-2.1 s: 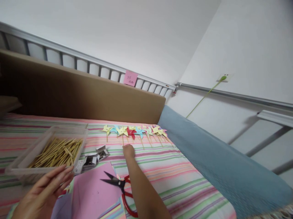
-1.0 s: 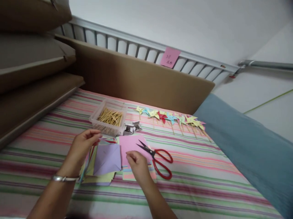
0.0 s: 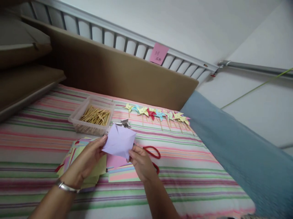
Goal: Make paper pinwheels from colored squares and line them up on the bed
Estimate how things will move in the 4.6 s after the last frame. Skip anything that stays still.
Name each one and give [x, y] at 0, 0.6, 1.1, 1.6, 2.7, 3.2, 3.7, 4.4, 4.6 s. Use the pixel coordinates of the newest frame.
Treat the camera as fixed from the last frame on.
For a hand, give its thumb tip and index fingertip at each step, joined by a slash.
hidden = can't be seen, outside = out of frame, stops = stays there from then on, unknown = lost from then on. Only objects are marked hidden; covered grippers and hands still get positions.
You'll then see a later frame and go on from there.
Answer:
purple paper square: [119, 142] [120, 143] [117, 139] [107, 134] [102, 128] [102, 128] [106, 130] stops
red-handled scissors: [146, 155] [146, 155] [146, 155] [142, 153] [128, 162] [119, 169] [120, 167] stops
left hand: [108, 137]/[113, 137] [119, 142]/[120, 141] [121, 140]/[119, 137] [110, 133]/[108, 129] [103, 129]/[101, 126] [102, 129]/[103, 128] [107, 131]/[106, 130] stops
right hand: [128, 151]/[128, 152] [128, 151]/[128, 153] [130, 149]/[130, 150] [149, 157]/[143, 148] [124, 166]/[122, 162] [113, 170]/[112, 166] [108, 173]/[110, 167] [109, 170]/[111, 167] [111, 172]/[111, 169]

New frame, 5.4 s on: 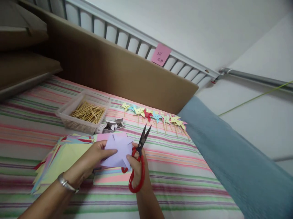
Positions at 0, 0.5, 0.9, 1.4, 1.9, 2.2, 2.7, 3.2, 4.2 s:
purple paper square: [117, 150] [112, 141] [96, 129] [97, 129] [98, 130] [99, 130] [87, 125] [119, 154] [98, 137]
red-handled scissors: [139, 152] [134, 152] [115, 166] [112, 168] [112, 167] [112, 167] [126, 164] [139, 152] [116, 172]
left hand: [118, 150]/[119, 147] [113, 141]/[113, 140] [98, 130]/[96, 127] [98, 131]/[97, 127] [100, 131]/[99, 129] [100, 131]/[99, 128] [89, 129]/[89, 123] [120, 152]/[123, 150] [100, 138]/[101, 134]
right hand: [128, 155]/[132, 145] [124, 153]/[128, 145] [108, 166]/[106, 162] [99, 175]/[102, 167] [99, 172]/[102, 166] [98, 172]/[102, 168] [116, 170]/[116, 159] [130, 156]/[132, 148] [107, 180]/[106, 174]

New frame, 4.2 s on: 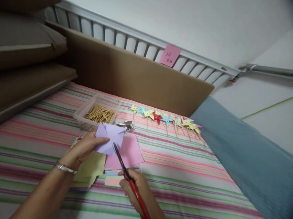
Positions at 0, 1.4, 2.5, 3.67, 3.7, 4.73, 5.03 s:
purple paper square: [110, 139] [110, 141] [133, 160] [113, 141] [113, 141] [114, 143] [111, 140]
red-handled scissors: [127, 175] [126, 176] [153, 156] [135, 178] [134, 178] [134, 179] [136, 178]
left hand: [112, 139]/[113, 135] [112, 140]/[114, 136] [133, 154]/[134, 158] [116, 141]/[117, 137] [116, 141]/[117, 137] [117, 144]/[118, 139] [114, 140]/[115, 137]
right hand: [118, 181]/[118, 176] [116, 182]/[117, 179] [143, 161]/[145, 152] [128, 186]/[125, 179] [128, 186]/[125, 179] [125, 186]/[124, 180] [132, 187]/[129, 182]

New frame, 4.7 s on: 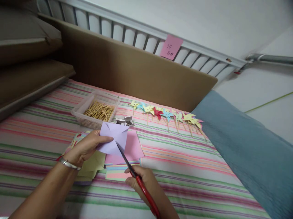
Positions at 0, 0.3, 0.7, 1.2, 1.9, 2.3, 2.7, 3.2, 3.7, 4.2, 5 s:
purple paper square: [113, 139] [110, 136] [121, 152] [137, 153] [112, 136] [112, 138] [111, 139] [112, 139] [113, 139] [111, 138] [117, 152]
red-handled scissors: [133, 173] [136, 173] [160, 154] [155, 150] [134, 170] [134, 173] [133, 173] [134, 173] [134, 172] [137, 173] [157, 154]
left hand: [115, 139]/[117, 135] [113, 136]/[114, 132] [122, 152]/[124, 151] [136, 151]/[136, 153] [114, 137]/[114, 133] [115, 139]/[116, 135] [114, 139]/[116, 136] [115, 140]/[116, 136] [115, 139]/[117, 135] [113, 138]/[114, 134] [118, 158]/[117, 152]
right hand: [125, 180]/[124, 174] [132, 181]/[128, 176] [150, 161]/[150, 147] [146, 153]/[149, 145] [126, 175]/[124, 165] [126, 180]/[124, 172] [125, 182]/[123, 173] [126, 181]/[124, 173] [126, 181]/[125, 173] [133, 181]/[131, 177] [151, 167]/[148, 157]

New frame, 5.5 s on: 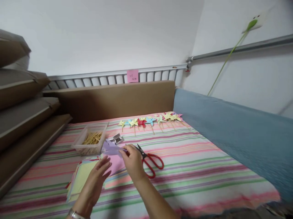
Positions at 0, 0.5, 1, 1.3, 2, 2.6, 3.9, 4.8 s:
purple paper square: [111, 148] [111, 146] [104, 148] [105, 149] [111, 153] [113, 153] [119, 152] [112, 151]
left hand: [111, 162]/[111, 158] [113, 147]/[113, 142] [105, 150]/[103, 147] [105, 150]/[104, 148] [112, 153]/[111, 154] [114, 155]/[113, 156] [117, 153]/[118, 152] [112, 151]/[113, 152]
right hand: [121, 152]/[120, 153] [121, 152]/[115, 149] [113, 156]/[107, 155] [112, 156]/[108, 156] [114, 157]/[112, 160] [117, 156]/[117, 159] [120, 150]/[121, 147] [117, 150]/[118, 149]

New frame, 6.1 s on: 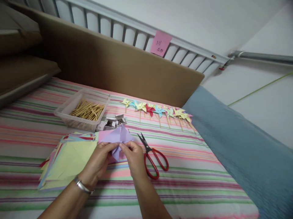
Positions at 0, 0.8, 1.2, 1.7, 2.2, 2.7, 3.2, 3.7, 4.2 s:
purple paper square: [119, 141] [116, 140] [124, 152] [127, 146] [119, 140] [116, 139] [120, 145] [121, 145] [120, 146]
left hand: [121, 142]/[119, 146] [117, 141]/[111, 146] [124, 152]/[122, 152] [127, 146]/[128, 145] [119, 141]/[120, 139] [116, 141]/[116, 139] [121, 145]/[121, 143] [123, 146]/[122, 145] [120, 147]/[120, 145]
right hand: [121, 143]/[121, 149] [131, 141]/[133, 136] [124, 153]/[126, 140] [127, 145]/[131, 136] [128, 141]/[129, 136] [121, 149]/[117, 149] [122, 146]/[123, 152] [122, 146]/[125, 152] [133, 144]/[136, 134]

